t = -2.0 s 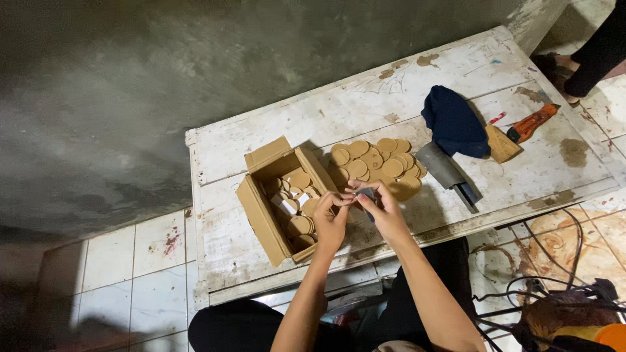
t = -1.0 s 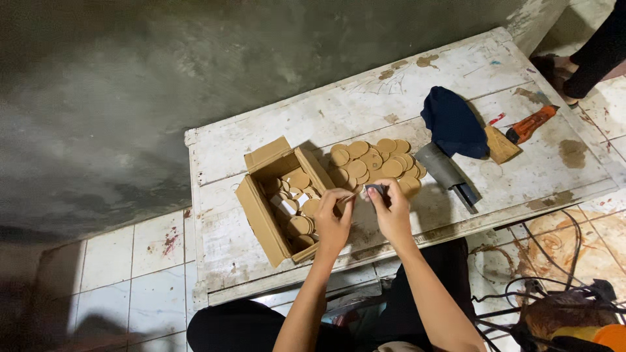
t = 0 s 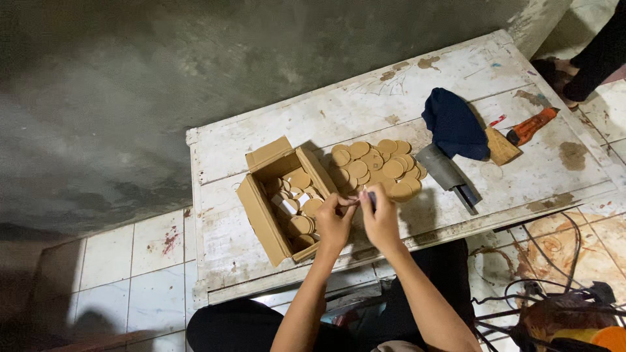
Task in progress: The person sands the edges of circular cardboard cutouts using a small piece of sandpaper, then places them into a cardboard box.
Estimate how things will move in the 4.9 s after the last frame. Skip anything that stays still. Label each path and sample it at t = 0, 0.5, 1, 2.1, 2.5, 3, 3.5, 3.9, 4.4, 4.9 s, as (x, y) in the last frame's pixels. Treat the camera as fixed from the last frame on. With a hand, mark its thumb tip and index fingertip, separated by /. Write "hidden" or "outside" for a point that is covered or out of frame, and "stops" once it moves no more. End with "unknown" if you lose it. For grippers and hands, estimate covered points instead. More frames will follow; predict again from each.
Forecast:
left hand: (355, 205)/(349, 205) (356, 205)/(337, 199) (357, 204)/(341, 202) (355, 201)/(340, 202) (355, 202)/(339, 203) (354, 200)/(353, 204) (358, 201)/(352, 208) (358, 200)/(352, 207) (356, 204)/(351, 209) (358, 205)/(345, 214)
right hand: (362, 192)/(361, 199) (353, 198)/(357, 202) (372, 191)/(367, 197) (370, 187)/(359, 194) (368, 190)/(357, 196) (365, 191)/(358, 195) (379, 188)/(369, 194) (374, 190)/(363, 193) (360, 194)/(367, 198) (365, 186)/(358, 197)

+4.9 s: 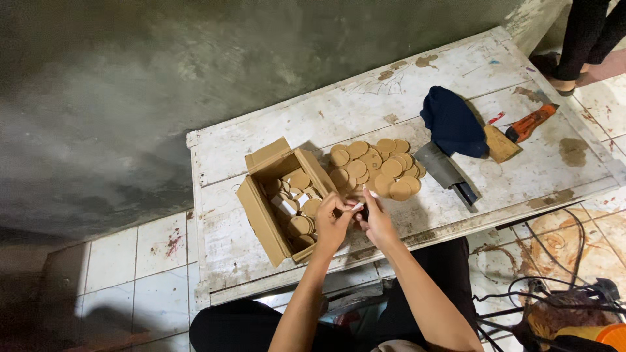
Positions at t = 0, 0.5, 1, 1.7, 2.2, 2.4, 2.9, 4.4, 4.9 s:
small dark folded sandpaper: (365, 210) (362, 213) (357, 217) (405, 193) (401, 192) (403, 191) (381, 189) (375, 198) (374, 197)
round cardboard cutout: (353, 206) (351, 207) (347, 208) (338, 154) stops
round cardboard cutout: (299, 182) (299, 182) (299, 182) (299, 182) (296, 178) (295, 177) (350, 195) (348, 202) (348, 200)
left hand: (356, 205)/(343, 214) (359, 206)/(345, 213) (360, 208)/(341, 214) (347, 164)/(342, 154) (297, 193)/(295, 174) (292, 178)/(292, 168) (353, 200)/(351, 199) (353, 202)/(350, 204) (355, 201)/(351, 206)
right hand: (363, 186)/(357, 197) (356, 195)/(361, 210) (349, 208)/(358, 215) (409, 180)/(409, 189) (403, 178)/(403, 191) (406, 178)/(407, 188) (370, 185)/(373, 187) (366, 190)/(364, 190) (362, 191)/(365, 192)

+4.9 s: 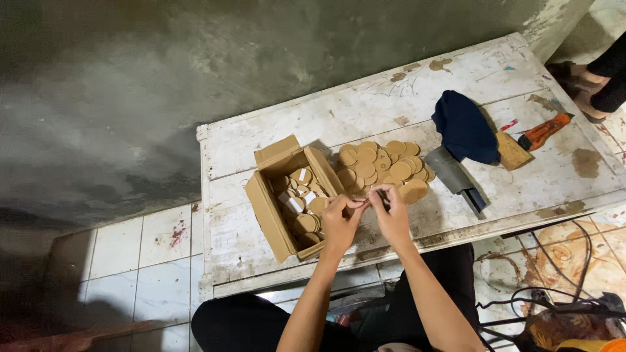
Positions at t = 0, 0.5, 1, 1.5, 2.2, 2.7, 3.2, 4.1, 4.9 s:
small dark folded sandpaper: (382, 198) (382, 200) (384, 199) (381, 202) (370, 206) (374, 204) (373, 206) (379, 203) (383, 204)
left hand: (363, 202)/(359, 207) (363, 203)/(345, 208) (359, 203)/(347, 205) (359, 203)/(346, 208) (352, 207)/(341, 206) (355, 203)/(342, 206) (353, 207)/(340, 208) (357, 202)/(343, 208) (361, 205)/(346, 213)
right hand: (371, 192)/(374, 193) (369, 195)/(376, 201) (372, 192)/(373, 205) (369, 193)/(370, 213) (356, 200)/(364, 217) (358, 200)/(363, 214) (355, 200)/(360, 217) (365, 193)/(365, 215) (375, 193)/(372, 212)

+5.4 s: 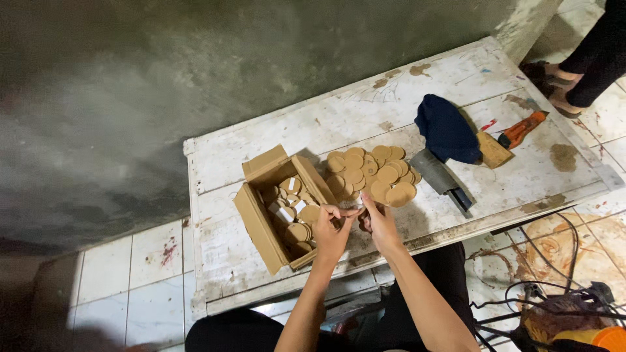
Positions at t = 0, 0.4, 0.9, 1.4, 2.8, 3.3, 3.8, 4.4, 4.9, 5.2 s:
right hand: (363, 187)/(366, 215) (347, 205)/(356, 225) (349, 203)/(355, 224) (358, 199)/(360, 224) (365, 195)/(368, 203) (368, 194)/(366, 203) (376, 192)/(359, 205) (372, 196)/(355, 205) (375, 197)/(360, 206) (357, 199)/(361, 201)

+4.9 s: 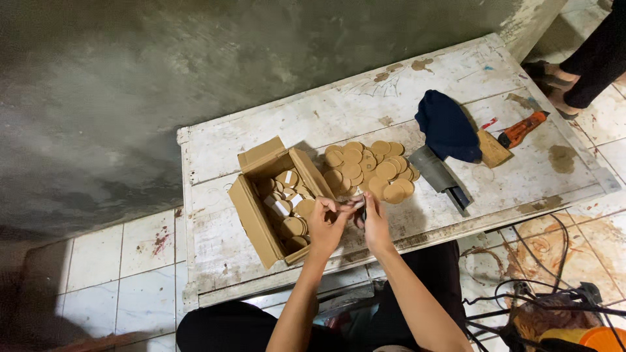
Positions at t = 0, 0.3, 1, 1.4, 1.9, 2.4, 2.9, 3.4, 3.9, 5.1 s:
small dark folded sandpaper: (363, 211) (367, 205) (377, 203) (368, 209) (367, 209) (376, 203) (366, 206) (350, 211) (364, 204) (359, 211)
right hand: (372, 193)/(357, 202) (354, 195)/(357, 197) (372, 190)/(364, 203) (373, 190)/(356, 202) (370, 190)/(357, 201) (370, 189)/(361, 204) (364, 191)/(353, 203) (358, 202)/(353, 202) (363, 194)/(351, 204) (365, 196)/(354, 203)

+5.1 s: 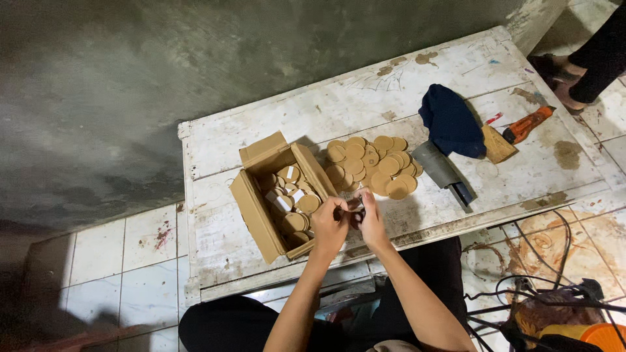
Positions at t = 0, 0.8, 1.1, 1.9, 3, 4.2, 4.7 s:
small dark folded sandpaper: (360, 207) (360, 202) (359, 200) (364, 201) (380, 201) (388, 199) (378, 201)
round cardboard cutout: (352, 207) (348, 205) (345, 204) (350, 206) (348, 197) (359, 189) (359, 189)
round cardboard cutout: hidden hidden hidden hidden hidden (291, 193) (335, 192)
left hand: (345, 206)/(344, 210) (346, 210)/(343, 206) (348, 210)/(342, 205) (357, 213)/(348, 202) (358, 198)/(348, 193) (302, 209)/(299, 191) (344, 197)/(341, 185)
right hand: (367, 192)/(355, 199) (357, 195)/(356, 197) (356, 198)/(355, 198) (357, 196)/(359, 200) (379, 186)/(378, 195) (393, 184)/(385, 192) (383, 183)/(376, 190)

